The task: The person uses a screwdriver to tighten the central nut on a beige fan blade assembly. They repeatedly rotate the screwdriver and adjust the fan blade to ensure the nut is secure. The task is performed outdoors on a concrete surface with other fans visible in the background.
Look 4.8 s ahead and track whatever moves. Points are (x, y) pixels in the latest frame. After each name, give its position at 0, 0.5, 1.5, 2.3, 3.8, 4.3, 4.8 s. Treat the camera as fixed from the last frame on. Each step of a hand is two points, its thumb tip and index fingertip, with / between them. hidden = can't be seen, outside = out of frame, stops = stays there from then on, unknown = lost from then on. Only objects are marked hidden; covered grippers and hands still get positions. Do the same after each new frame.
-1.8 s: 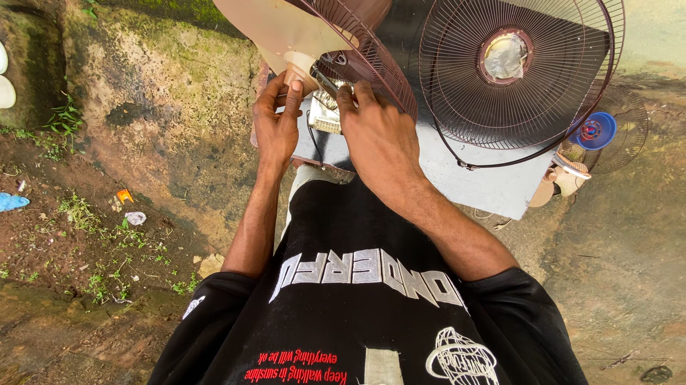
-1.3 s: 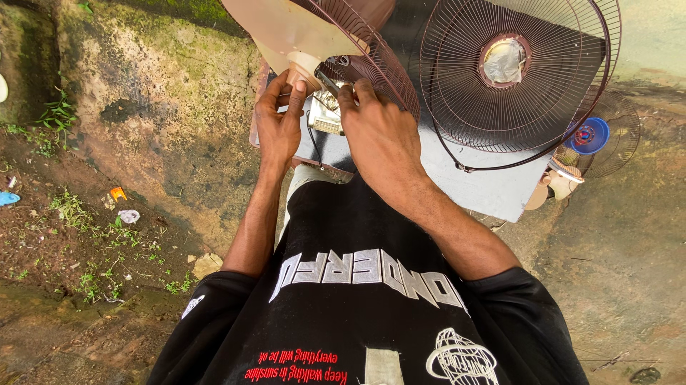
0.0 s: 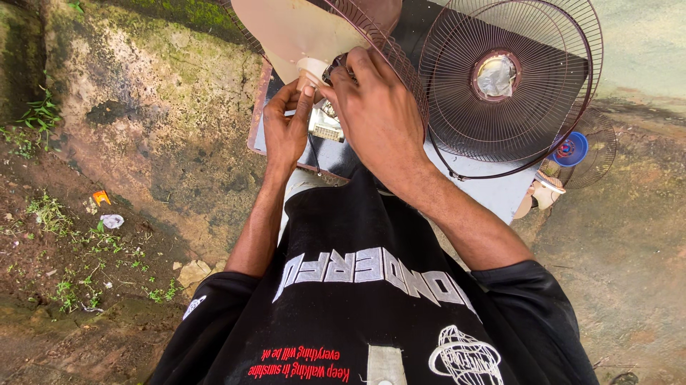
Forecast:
red and white handled screwdriver: (328, 77) (350, 78) (329, 76) (320, 77) (333, 88) (331, 91) (336, 100)
brown fan body with rear wire guard: (368, 34) (368, 34) (344, 18) (330, 16) (329, 27) stops
right hand: (327, 94)/(342, 73) (349, 96)/(339, 72) (343, 108)/(345, 76) (334, 112)/(335, 72) (351, 120)/(344, 92) (349, 125)/(353, 92) (356, 138)/(359, 108)

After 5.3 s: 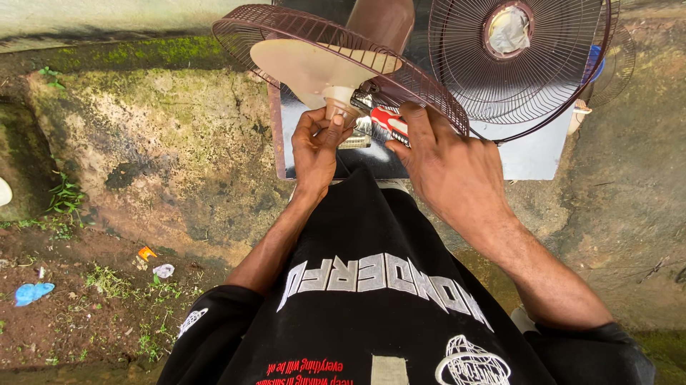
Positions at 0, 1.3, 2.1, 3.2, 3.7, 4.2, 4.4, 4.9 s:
red and white handled screwdriver: (389, 122) (386, 123) (394, 126) (396, 135) (392, 130) (405, 131) (403, 125) (396, 123)
beige fan blade assembly: (327, 77) (324, 86) (340, 100) (334, 103) (324, 86) (336, 86) (336, 86) (332, 76)
brown fan body with rear wire guard: (364, 56) (366, 58) (385, 31) (354, 62) (347, 60) (359, 57) stops
left hand: (337, 118)/(335, 111) (348, 121)/(331, 111) (357, 109)/(324, 90) (347, 118)/(332, 113) (345, 120)/(332, 123) (339, 113)/(273, 78) (305, 90)/(293, 75) (336, 108)/(335, 92)
right hand: (395, 143)/(415, 110) (395, 159)/(401, 121) (406, 171)/(406, 137) (405, 163)/(410, 123) (400, 151)/(402, 118) (415, 151)/(412, 116) (414, 150)/(416, 119) (404, 143)/(413, 114)

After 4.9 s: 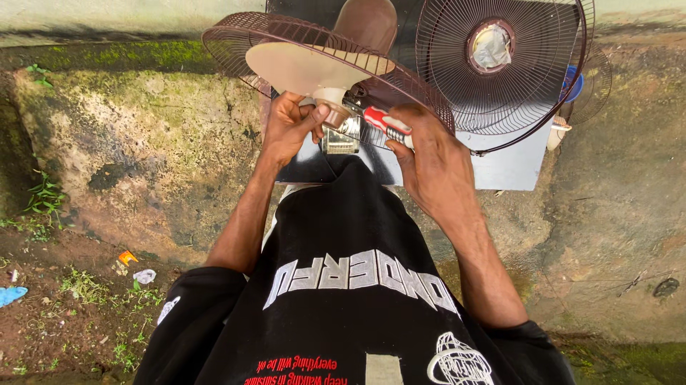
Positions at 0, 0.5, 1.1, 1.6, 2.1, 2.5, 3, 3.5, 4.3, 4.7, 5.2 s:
red and white handled screwdriver: (383, 122) (376, 120) (374, 122) (367, 113) (365, 120) (354, 123) (357, 112) (371, 127) (344, 109) (354, 125) (349, 119)
beige fan blade assembly: (320, 77) (317, 77) (313, 74) (313, 75) (313, 80) stops
brown fan body with rear wire guard: (350, 58) (350, 58) (350, 58) (350, 58) (350, 58) (327, 52) (313, 50) (312, 52) (313, 52) (322, 55) (335, 51)
left hand: (324, 109)/(323, 93) (317, 101)/(324, 98) (313, 95)/(318, 92) (311, 97)/(314, 93) (306, 98)/(309, 95) (304, 99)/(307, 94) (305, 98)/(310, 99) (307, 100)/(313, 100) (307, 100)/(313, 102) (303, 102)/(308, 100) (300, 99)/(308, 107)
right hand: (390, 142)/(399, 113) (388, 143)/(396, 111) (391, 148)/(397, 126) (382, 140)/(395, 111) (382, 137)/(393, 128) (403, 143)/(379, 117) (384, 131)/(379, 103) (377, 145)/(387, 122) (384, 131)/(359, 102) (367, 134)/(372, 113) (390, 138)/(375, 110)

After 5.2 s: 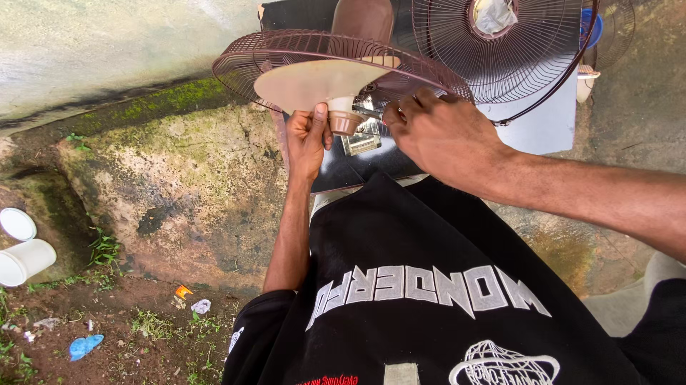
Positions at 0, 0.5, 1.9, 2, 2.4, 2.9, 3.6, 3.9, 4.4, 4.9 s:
red and white handled screwdriver: (376, 117) (375, 111) (377, 97) (395, 101) (410, 110) (400, 104) (398, 109) (390, 92) (408, 107) (394, 103)
beige fan blade assembly: (328, 89) (325, 81) (348, 71) (349, 70) (346, 72) (350, 78) (347, 74) (350, 75) (349, 72) (342, 74)
brown fan body with rear wire guard: (354, 51) (356, 49) (362, 35) (363, 34) (354, 37) (361, 42) (356, 38) (358, 38) (358, 36) (349, 36)
left hand: (321, 107)/(330, 113) (321, 100)/(329, 104) (334, 92)/(341, 98) (336, 91)/(344, 98) (332, 92)/(340, 92) (336, 94)/(344, 100) (333, 88)/(342, 92) (335, 91)/(344, 92) (334, 88)/(342, 89) (326, 91)/(337, 85)
right hand: (422, 126)/(401, 101) (422, 127)/(400, 102) (423, 105)/(391, 82) (420, 114)/(390, 87) (436, 108)/(420, 89) (427, 110)/(421, 98) (411, 114)/(412, 106) (426, 98)/(398, 74) (406, 125)/(410, 98) (408, 115)/(420, 93)

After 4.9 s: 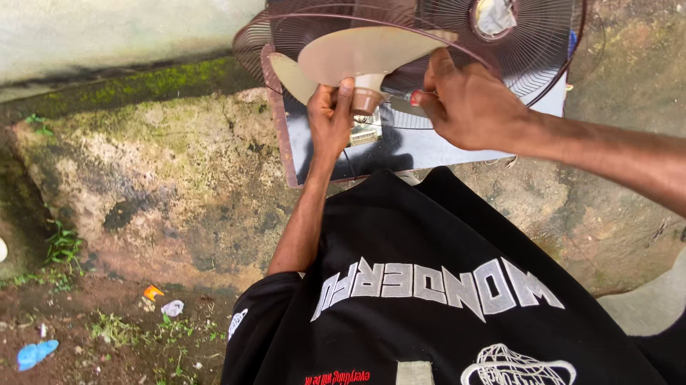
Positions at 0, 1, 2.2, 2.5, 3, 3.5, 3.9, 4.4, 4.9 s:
red and white handled screwdriver: (416, 98) (417, 88) (434, 109) (431, 112) (418, 119) (425, 114) (416, 120) (421, 136) (423, 137)
beige fan blade assembly: (363, 64) (360, 58) (341, 81) (340, 83) (337, 85) (333, 87) (335, 86) (339, 97) (331, 101)
brown fan body with rear wire guard: (375, 26) (378, 22) (386, 52) stops
left hand: (347, 80)/(356, 76) (345, 79)/(355, 81) (337, 87)/(340, 97) (337, 90)/(339, 102) (334, 89)/(335, 101) (333, 89)/(332, 106) (332, 89)/(334, 102) (332, 98)/(335, 110) (322, 106)/(327, 112)
right hand: (431, 111)/(443, 90) (458, 102)/(432, 82) (453, 135)/(458, 109) (451, 147)/(457, 117) (442, 159)/(444, 122) (433, 144)/(444, 107) (417, 148)/(435, 111) (424, 164)/(434, 132) (425, 167)/(437, 134)

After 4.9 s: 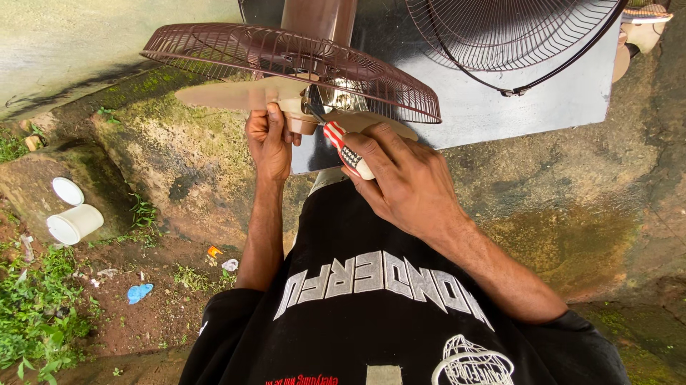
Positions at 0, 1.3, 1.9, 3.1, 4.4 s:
red and white handled screwdriver: (341, 143) (349, 125) (363, 124) (339, 115) (342, 117)
beige fan blade assembly: (284, 101) (281, 89) (288, 87) (271, 82) (268, 81)
left hand: (273, 108)/(283, 112) (279, 96)/(287, 107) (282, 95)/(292, 101) (273, 91)/(281, 109) (269, 93)/(279, 105)
right hand: (349, 174)/(352, 141) (353, 147)/(368, 115) (365, 148)/(374, 118) (358, 147)/(356, 114) (363, 142)/(358, 111)

